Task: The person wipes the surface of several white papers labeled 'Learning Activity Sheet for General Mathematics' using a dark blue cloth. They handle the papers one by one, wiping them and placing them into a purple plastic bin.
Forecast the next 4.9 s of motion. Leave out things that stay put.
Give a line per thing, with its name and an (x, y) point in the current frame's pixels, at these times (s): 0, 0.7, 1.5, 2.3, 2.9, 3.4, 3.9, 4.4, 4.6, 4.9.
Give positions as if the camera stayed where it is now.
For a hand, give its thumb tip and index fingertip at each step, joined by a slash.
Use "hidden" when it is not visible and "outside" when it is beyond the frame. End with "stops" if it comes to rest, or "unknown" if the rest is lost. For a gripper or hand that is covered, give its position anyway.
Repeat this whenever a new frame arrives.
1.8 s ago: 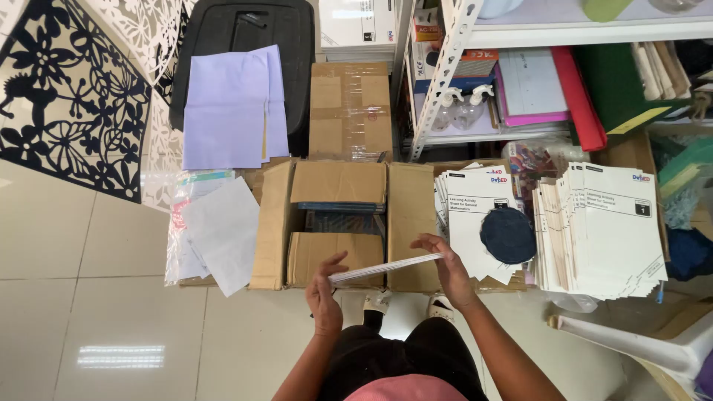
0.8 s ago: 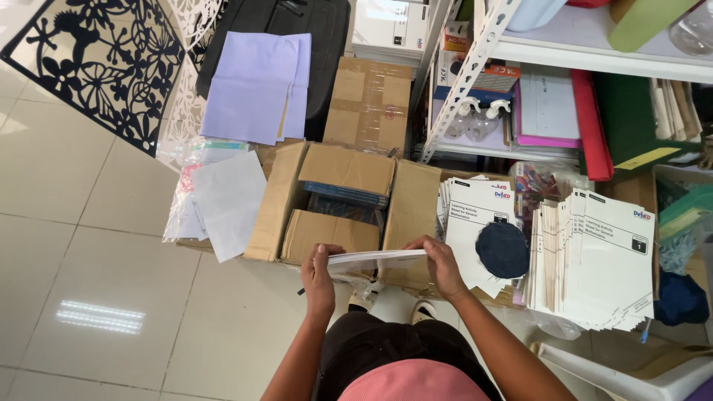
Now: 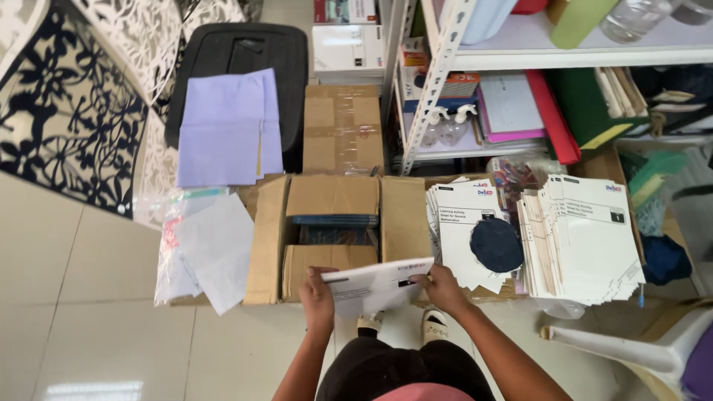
thin stack of white booklets: (377, 287) (506, 338) outside outside outside outside outside outside outside outside
left hand: (310, 267)/(336, 273) (504, 309)/(502, 283) outside outside outside outside outside outside outside outside
right hand: (413, 276)/(414, 271) (589, 335)/(577, 324) outside outside outside outside outside outside outside outside

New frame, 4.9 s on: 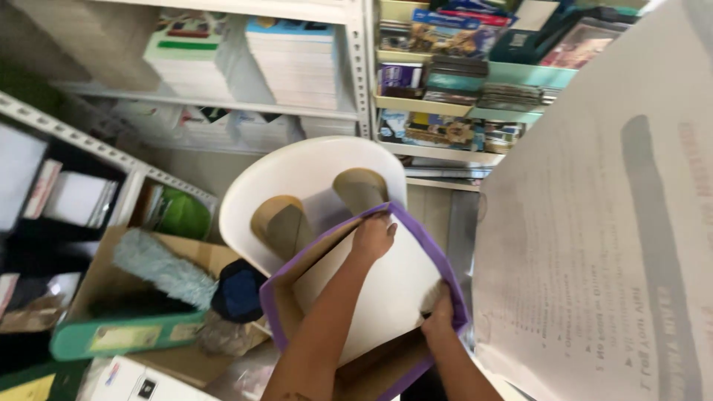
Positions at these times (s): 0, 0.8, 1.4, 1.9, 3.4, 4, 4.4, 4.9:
thin stack of white booklets: (373, 292) (355, 298) (322, 331) (290, 354) (366, 275) stops
thick stack of white booklets: (410, 278) (402, 277) (334, 326) (299, 350) hidden hidden hidden hidden
left hand: (396, 224)/(390, 214) (392, 234)/(388, 211) (323, 284)/(321, 260) (268, 306)/(262, 288) outside outside outside outside
right hand: (444, 282)/(433, 282) (431, 290)/(427, 292) (354, 353)/(357, 321) (301, 383)/(319, 337) outside/(308, 394) outside outside outside

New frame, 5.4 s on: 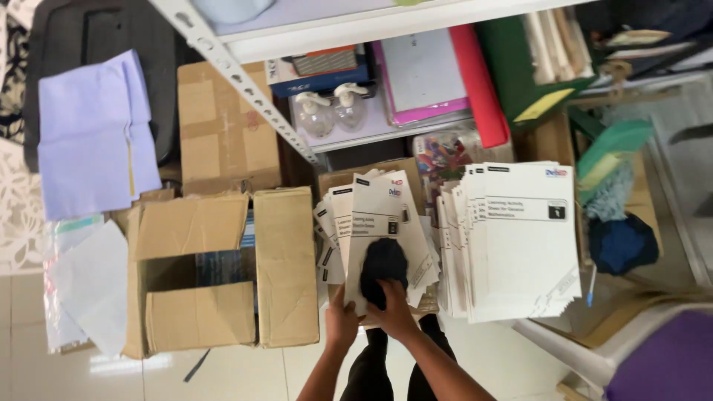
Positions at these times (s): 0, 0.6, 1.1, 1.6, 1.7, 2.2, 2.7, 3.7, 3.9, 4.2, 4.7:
round dark blue cloth: (384, 271) (522, 269) (528, 201) (509, 272) (528, 236) (522, 302) (512, 341) (480, 278) (474, 284) (552, 244) (473, 286)
white mathematics booklet marked 2: (374, 243) (521, 258) (511, 276) (502, 250) (502, 250) (497, 249) (505, 287) (491, 256) (479, 249) (480, 258) (499, 261)
left hand: (353, 304)/(350, 281) (464, 285)/(465, 271) (465, 301)/(459, 283) (450, 297)/(446, 283) (452, 293)/(444, 276) (455, 293)/(447, 276) (449, 305)/(463, 301) (447, 289)/(443, 284) (441, 296)/(443, 294) (451, 292)/(452, 289) (445, 291)/(446, 281)
right hand: (368, 306)/(376, 280) (486, 275)/(506, 261) (494, 223)/(494, 198) (490, 283)/(495, 258) (508, 243)/(518, 216) (498, 315)/(500, 284) (485, 361)/(489, 314) (502, 287)/(505, 260) (456, 298)/(456, 270) (530, 252)/(535, 229) (459, 304)/(450, 277)

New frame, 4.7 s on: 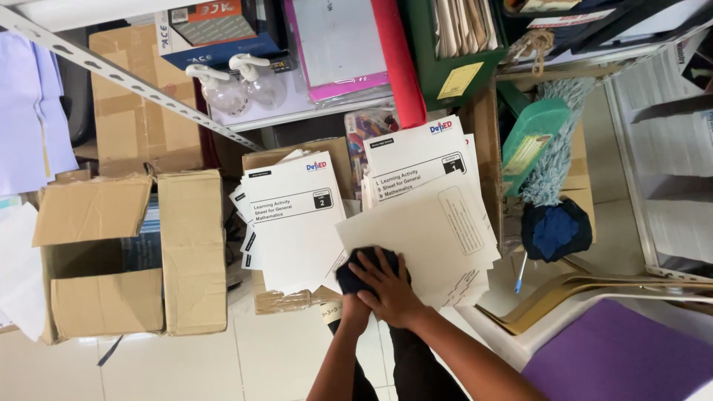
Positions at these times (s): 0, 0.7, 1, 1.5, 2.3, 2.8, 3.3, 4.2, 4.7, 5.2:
round dark blue cloth: (371, 275) (461, 205) (450, 218) (289, 303) (255, 311) (351, 306) (456, 268) (449, 280) (398, 233) (423, 182)
white mathematics booklet marked 2: (417, 247) (407, 257) (341, 259) (198, 337) (169, 252) (134, 262) stops
white mathematics booklet marked 1: (421, 158) (421, 158) (421, 158) (421, 158) (421, 158) (421, 158) (421, 158) (413, 216) (416, 217) (409, 222)
left hand: (361, 278)/(364, 268) (355, 281)/(358, 274) (276, 303)/(281, 302) (82, 312)/(101, 282) (122, 296)/(111, 285) (156, 284)/(98, 276) (388, 259)/(380, 232) (369, 265)/(357, 257) (365, 266)/(358, 254) (365, 270)/(362, 258)
right hand: (360, 293)/(354, 265) (446, 211)/(450, 187) (445, 204)/(447, 199) (274, 313)/(276, 311) (246, 299)/(256, 294) (353, 300)/(357, 290) (450, 262)/(479, 240) (441, 273)/(441, 277) (371, 257)/(361, 235) (389, 177)/(399, 151)

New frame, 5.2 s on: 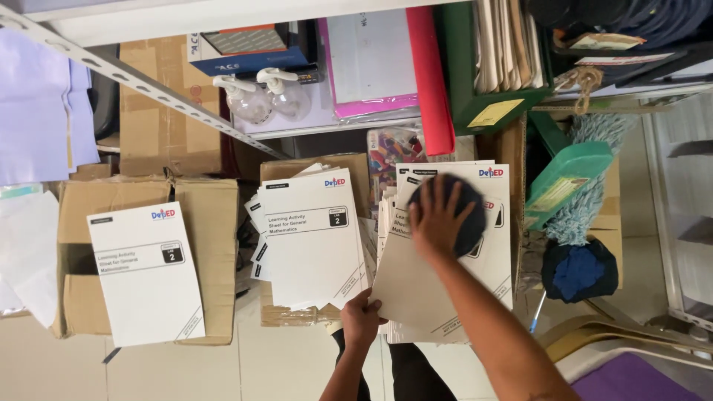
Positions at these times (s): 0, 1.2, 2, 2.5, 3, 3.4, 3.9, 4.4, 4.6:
round dark blue cloth: (447, 215) (477, 230) (486, 367) (397, 310) (475, 247) (368, 283) (440, 221) outside (136, 384)
white mathematics booklet marked 1: (429, 258) (433, 265) (409, 307) (424, 269) (414, 272) (414, 278) (358, 287) (139, 336) (51, 317)
left hand: (378, 302)/(375, 287) (373, 309)/(372, 297) (334, 276)/(338, 263) (373, 305)/(372, 297) (370, 311)/(369, 301) (376, 310)/(376, 298) (307, 340)/(308, 320) (15, 355)/(113, 315) (18, 361)/(16, 315)
right hand: (410, 207)/(423, 181) (437, 222)/(451, 194) (467, 352)/(470, 334) (384, 326)/(380, 289) (446, 258)/(456, 226) (363, 296)/(360, 260) (431, 230)/(429, 214) outside (170, 386)/(135, 375)

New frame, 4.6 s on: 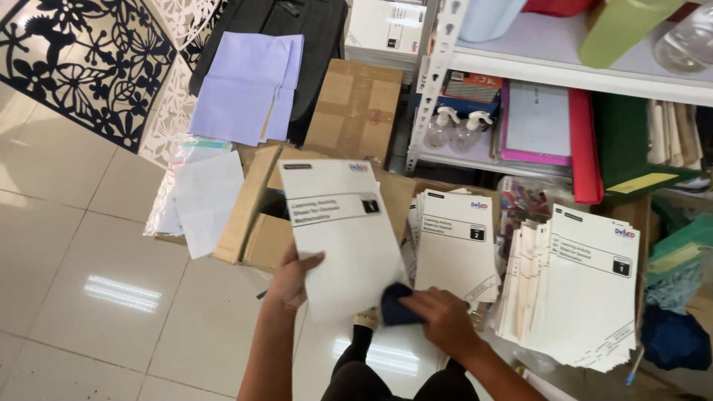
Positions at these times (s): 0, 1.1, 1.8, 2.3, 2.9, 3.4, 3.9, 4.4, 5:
round dark blue cloth: (399, 305) (403, 275) (507, 304) (606, 322) (600, 324) (599, 307) (572, 268) (566, 251) (580, 305)
white mathematics booklet marked 1: (588, 284) (588, 284) (588, 284) (588, 284) (588, 284) (594, 279) (579, 282) (576, 284) (562, 286)
left hand: (325, 259)/(318, 227) (312, 246)/(298, 228) (384, 248)/(357, 216) (568, 315)/(559, 283) (590, 311)/(553, 286) (549, 311)/(548, 282) (533, 313)/(526, 294) (541, 293)/(535, 288) (517, 298)/(519, 288)
right hand: (426, 315)/(405, 297) (400, 285)/(407, 264) (510, 324)/(511, 303) (603, 338)/(611, 309) (593, 339)/(592, 305) (608, 335)/(597, 299) (548, 279)/(547, 253) (547, 260)/(544, 238) (559, 319)/(557, 292)

